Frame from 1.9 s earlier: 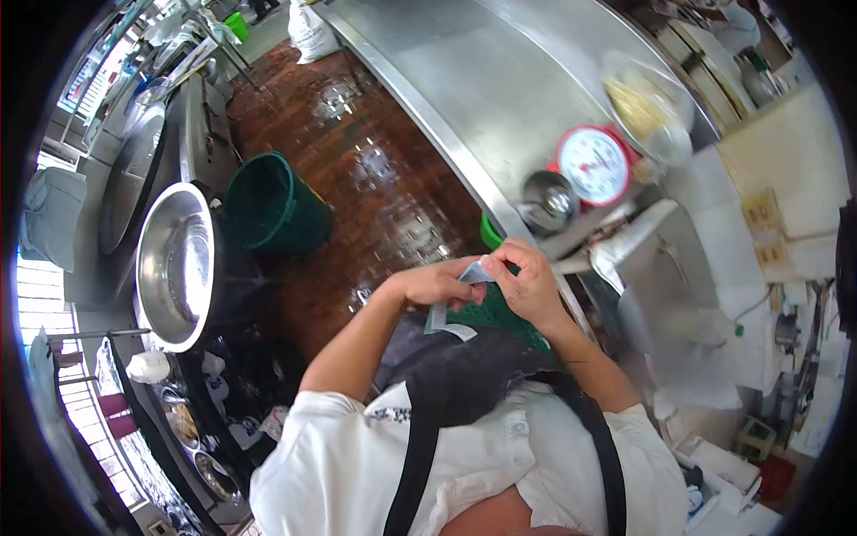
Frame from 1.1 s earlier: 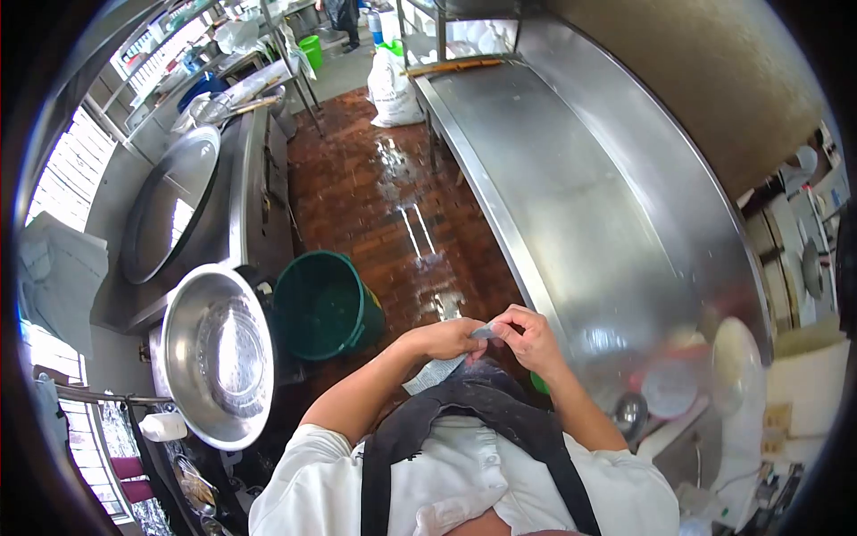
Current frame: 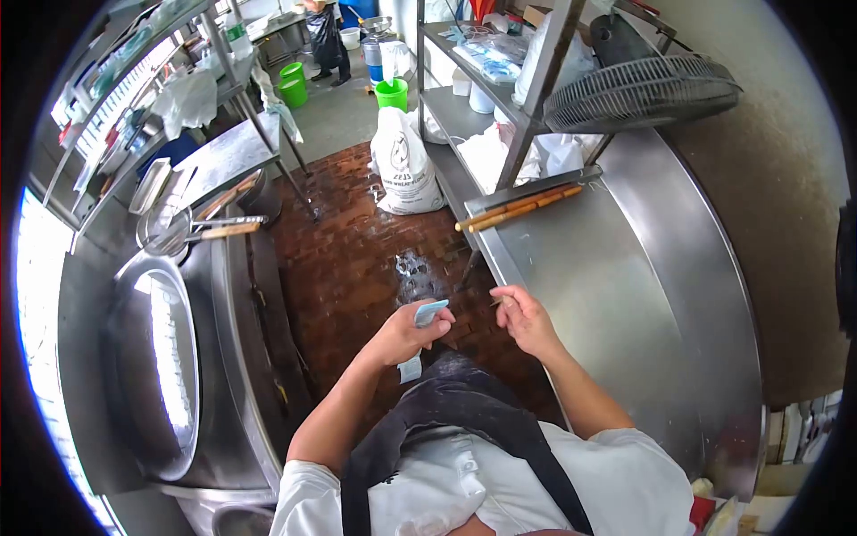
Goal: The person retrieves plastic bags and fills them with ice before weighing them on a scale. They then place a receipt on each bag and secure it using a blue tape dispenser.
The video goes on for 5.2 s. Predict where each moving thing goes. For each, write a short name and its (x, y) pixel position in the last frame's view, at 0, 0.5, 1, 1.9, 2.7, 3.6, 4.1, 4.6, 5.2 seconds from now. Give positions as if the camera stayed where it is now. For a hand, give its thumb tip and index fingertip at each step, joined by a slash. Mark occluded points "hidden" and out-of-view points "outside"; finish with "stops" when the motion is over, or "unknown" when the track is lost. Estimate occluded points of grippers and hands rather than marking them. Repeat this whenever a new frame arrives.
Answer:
strip of printed labels with blue backing: (426, 316) (417, 123) (518, 9) (491, 8) (518, 12) (649, 362) outside outside hidden
plastic-wrapped stack of containers: (552, 60) (552, 60) (558, 70) (526, 68) (526, 64) (575, 378) outside outside outside
clear plastic bag with blue print: (552, 56) (552, 56) (561, 65) (526, 65) (527, 60) (581, 375) outside outside outside
left hand: (448, 322)/(447, 320) (433, 119)/(433, 127) (528, 9)/(532, 8) (491, 10)/(499, 7) (521, 22)/(522, 15) (623, 376)/(641, 379) outside outside unknown
right hand: (505, 294)/(494, 294) (443, 132)/(432, 118) (470, 104)/(471, 99) (436, 96)/(444, 97) (466, 247)/(478, 242) (482, 470)/(495, 469) outside outside outside

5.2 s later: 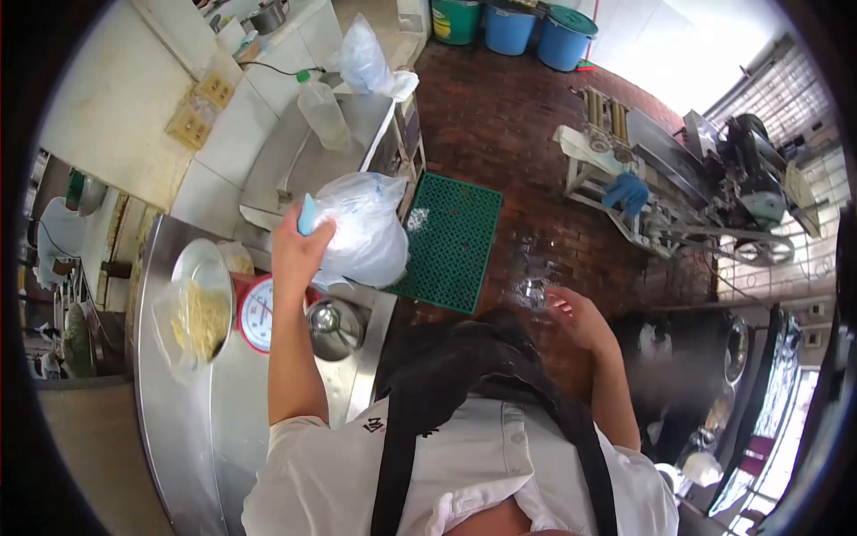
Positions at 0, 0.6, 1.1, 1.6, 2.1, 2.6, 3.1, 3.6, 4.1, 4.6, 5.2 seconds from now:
strip of printed labels with blue backing: (307, 214) (277, 121) (275, 111) (298, 77) (296, 70) (304, 150) (296, 111) (304, 142) (344, 156) (349, 165) (328, 53)
plastic-wrapped stack of containers: (359, 230) (324, 38) outside outside outside (309, 4) outside (313, 30) stops
clear plastic bag with blue print: (355, 225) (305, 120) (290, 93) (314, 58) (316, 48) (317, 75) (313, 72) (320, 98) (322, 101) (322, 115) (306, 25)
clear bottle with green cap: (323, 114) (323, 114) (315, 96) (288, 63) stops
left hand: (329, 218)/(313, 204) (289, 114)/(273, 125) (287, 104)/(274, 114) (310, 70)/(299, 80) (315, 63)/(287, 69) (317, 135)/(305, 144) (307, 100)/(303, 103) (309, 130)/(310, 137) (319, 140)/(321, 142) (328, 148)/(324, 153) (307, 45)/(335, 52)
right hand: (552, 310)/(548, 292) (396, 78)/(381, 68) (292, 70)/(289, 64) (272, 46)/(269, 44) (281, 44)/(269, 32) (331, 68)/(324, 48) (327, 63)/(323, 62) (339, 94)/(336, 100) (338, 88)/(332, 91) (346, 111)/(334, 112) (323, 44)/(317, 48)

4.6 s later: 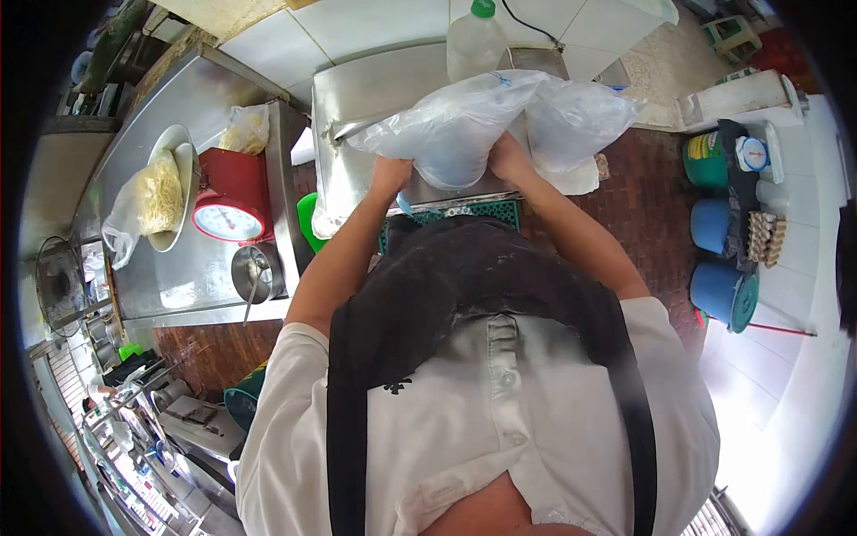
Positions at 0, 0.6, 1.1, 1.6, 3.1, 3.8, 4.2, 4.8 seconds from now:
strip of printed labels with blue backing: (403, 202) (430, 205) (443, 194) (455, 154) (450, 170) (289, 117) (448, 111) (442, 105)
clear plastic bag with blue print: (453, 121) (456, 116) (456, 116) (456, 116) (456, 116) (456, 116) (485, 103) (481, 115)
left hand: (411, 160)/(408, 153) (411, 154)/(470, 187) (436, 161)/(435, 166) (444, 151)/(431, 156) (449, 149)/(433, 163) (288, 142)/(307, 85) (461, 108)/(460, 91) (456, 104)/(453, 89)
right hand: (482, 146)/(476, 126) (447, 178)/(445, 155) (467, 160)/(474, 121) (466, 149)/(472, 127) (481, 121)/(496, 97) (500, 153)/(504, 147) (480, 137)/(481, 127) (452, 142)/(513, 79)

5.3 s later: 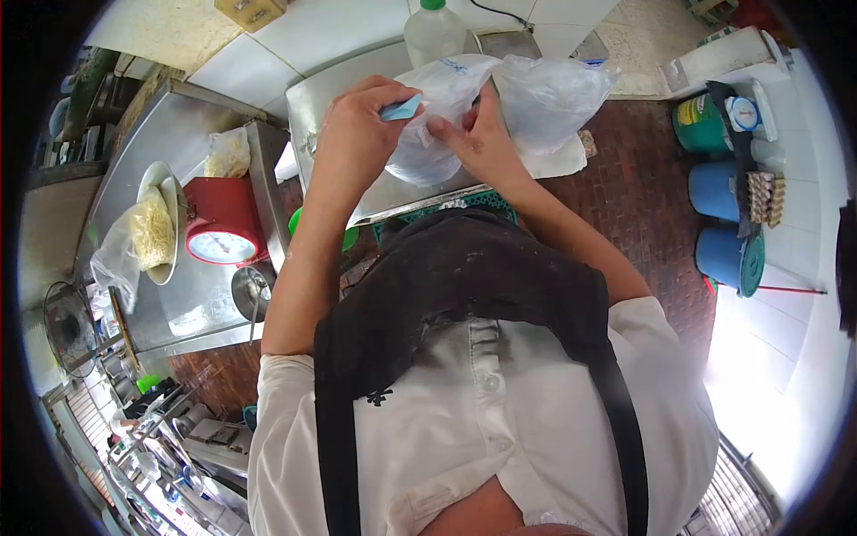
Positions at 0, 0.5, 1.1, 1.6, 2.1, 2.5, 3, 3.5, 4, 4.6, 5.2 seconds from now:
strip of printed labels with blue backing: (402, 109) (391, 105) (312, 123) (151, 263) (257, 85) (298, 23) (345, 48) (371, 63) (386, 55) outside (563, 141)
clear plastic bag with blue print: (437, 110) (437, 113) (421, 112) (454, 68) (495, 217) (440, 156) (447, 55) (438, 49) (445, 50) (540, 94) (678, 178)
left hand: (416, 104)/(413, 90) (416, 106)/(407, 83) (336, 120)/(322, 108) (179, 200)/(248, 178) (293, 110)/(312, 100) (334, 14)/(341, 15) (410, 56)/(414, 58) (388, 52)/(386, 56) (406, 51)/(407, 57) outside (583, 122)/(580, 134)
right hand: (438, 125)/(491, 81) (428, 156)/(487, 81) (476, 116)/(479, 106) (477, 81)/(464, 92) (482, 68)/(480, 64) outside (463, 48)/(464, 46) (471, 64)/(481, 39) (457, 66)/(461, 61) (520, 18)/(507, 20) (628, 84)/(615, 79)

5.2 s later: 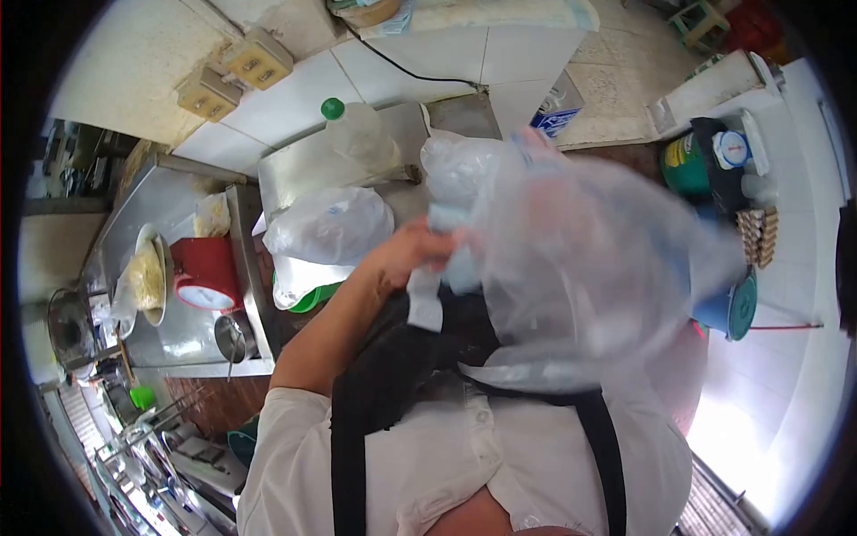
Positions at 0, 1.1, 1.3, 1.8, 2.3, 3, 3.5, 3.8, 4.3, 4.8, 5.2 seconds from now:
strip of printed labels with blue backing: (442, 248) (429, 199) (427, 192) (410, 196) (459, 225) (299, 227) (286, 230) stops
plastic-wrapped stack of containers: (332, 225) (332, 225) (332, 225) (332, 225) (332, 225) (338, 240) (306, 262) (305, 260) (307, 260) (283, 294) (260, 323)
clear plastic bag with blue print: (589, 268) (459, 184) (485, 175) (483, 174) (489, 192) (407, 207) (388, 216) (388, 216) (388, 216) (405, 205) (452, 202)
filled translucent plastic bag: (462, 172) (462, 172) (462, 172) (462, 172) (492, 203) (410, 216) (392, 223) (392, 223) (392, 223) (404, 213) (452, 211)
clear bottle with green cap: (359, 138) (359, 138) (359, 138) (359, 138) (359, 138) (359, 138) (365, 129) (442, 92) (459, 85) stops
left hand: (461, 227)/(467, 235) (434, 197)/(431, 186) (444, 191)/(441, 169) (432, 193)/(426, 177) (469, 227)/(459, 203) (312, 236)/(296, 211) (293, 241)/(279, 217) (297, 239)/(279, 218) (303, 238)/(284, 219) (299, 242)/(280, 218) (304, 237)/(282, 211)
right hand: (536, 167)/(524, 161) (528, 188)/(528, 165) (535, 197)/(543, 149) (531, 206)/(544, 160) (500, 172)/(507, 145) (398, 181)/(422, 159) (336, 110)/(346, 83) (433, 55)/(447, 42) (385, 140)/(388, 93) (415, 168)/(437, 149) (469, 170)/(488, 152)

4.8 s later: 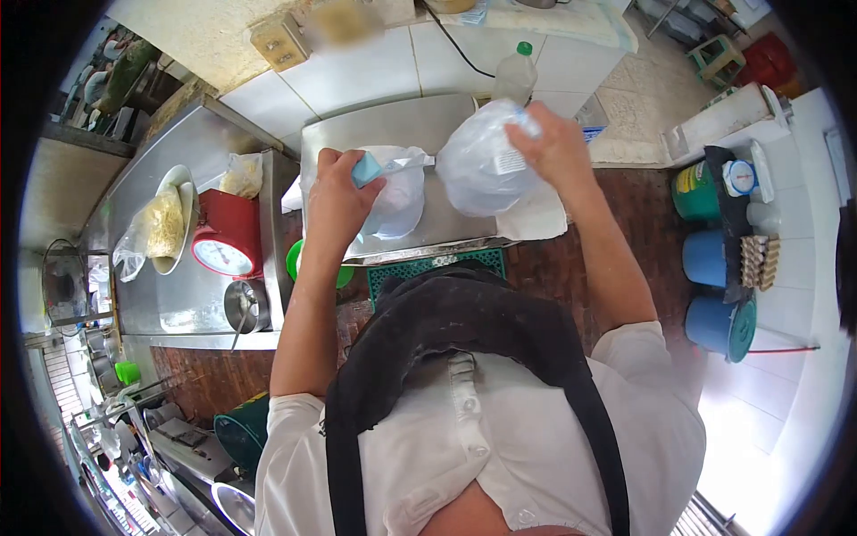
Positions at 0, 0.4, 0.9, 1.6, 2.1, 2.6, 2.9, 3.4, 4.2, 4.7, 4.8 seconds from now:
strip of printed labels with blue backing: (366, 169) (371, 163) (361, 216) (332, 238) (373, 261) (376, 261) (374, 269) (374, 256) (279, 203) (372, 170) (370, 169)
plastic-wrapped stack of containers: (394, 194) (382, 204) (362, 190) (338, 203) (338, 203) (338, 203) (338, 203) (338, 203) (338, 203) (372, 204) (373, 204)
clear plastic bag with blue print: (487, 161) (518, 173) (509, 174) stops
filled translucent plastic bag: (485, 169) (518, 181) (494, 188) stops
left hand: (377, 179)/(360, 153) (385, 174)/(364, 146) (374, 209)/(365, 192) (342, 246)/(345, 226) (377, 238)/(381, 216) (385, 222)/(378, 221) (387, 221)/(378, 236) (383, 221)/(378, 221) (280, 223)/(291, 193) (380, 169)/(376, 150) (380, 169)/(374, 150)
right hand: (506, 127)/(524, 116) (536, 147)/(552, 134) (393, 215)/(408, 153) (434, 236)/(439, 208) (381, 230)/(376, 201) (386, 220)/(390, 207) (392, 212)/(399, 201) (387, 200)/(396, 191) (412, 206)/(418, 196) (396, 195)/(416, 162) (392, 197)/(423, 153)

